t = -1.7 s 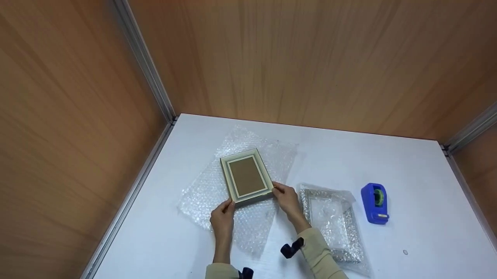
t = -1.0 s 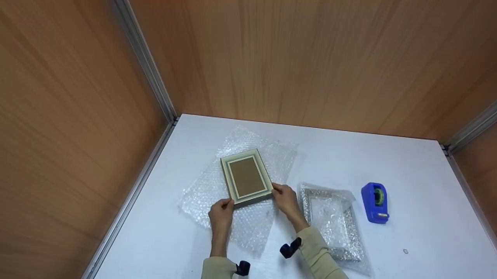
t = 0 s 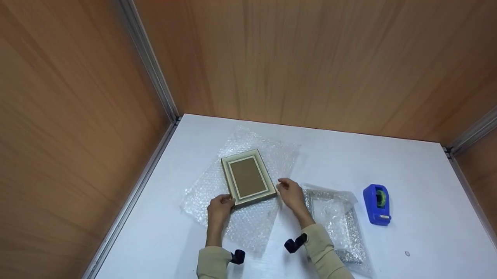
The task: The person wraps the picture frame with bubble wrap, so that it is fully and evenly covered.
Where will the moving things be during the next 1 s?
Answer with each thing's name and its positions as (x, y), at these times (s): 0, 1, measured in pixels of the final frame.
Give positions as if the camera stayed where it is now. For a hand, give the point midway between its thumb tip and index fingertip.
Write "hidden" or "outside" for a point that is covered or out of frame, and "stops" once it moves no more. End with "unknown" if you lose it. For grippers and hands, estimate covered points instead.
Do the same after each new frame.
right hand: (275, 182) (285, 161)

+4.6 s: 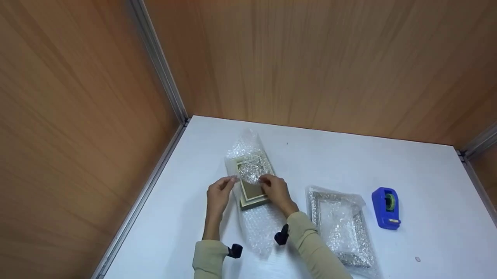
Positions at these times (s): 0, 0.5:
left hand: (232, 178) (250, 176)

